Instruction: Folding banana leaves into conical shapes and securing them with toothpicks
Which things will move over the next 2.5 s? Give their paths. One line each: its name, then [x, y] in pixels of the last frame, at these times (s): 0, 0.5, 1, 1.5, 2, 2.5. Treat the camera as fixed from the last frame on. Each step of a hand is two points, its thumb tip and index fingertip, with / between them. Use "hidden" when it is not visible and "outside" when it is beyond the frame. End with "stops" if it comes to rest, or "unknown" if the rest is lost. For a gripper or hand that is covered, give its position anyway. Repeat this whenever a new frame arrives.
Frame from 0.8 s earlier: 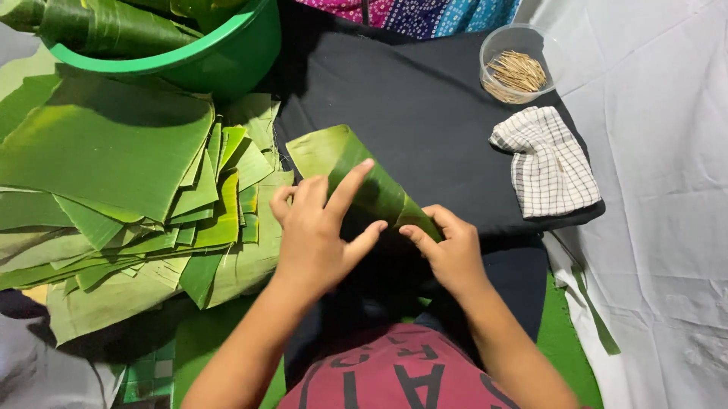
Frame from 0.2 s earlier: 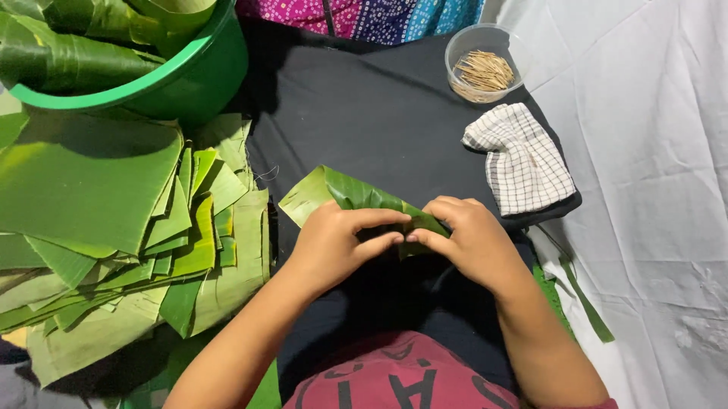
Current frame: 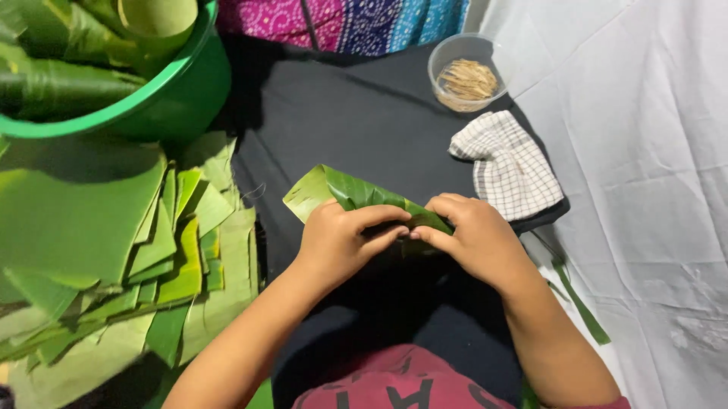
banana leaf cone: [366, 202] [398, 129] [385, 128] [375, 129] [368, 126] [374, 127]
left hand: [395, 230]/[402, 219] [412, 134]/[409, 127] [398, 130]/[394, 126] [392, 126]/[387, 124] [394, 131]/[393, 130] [398, 127]/[396, 120]
right hand: [417, 233]/[429, 230] [462, 98]/[461, 98] [474, 70]/[480, 78] [457, 90]/[455, 93] [421, 131]/[422, 134] [423, 132]/[420, 130]

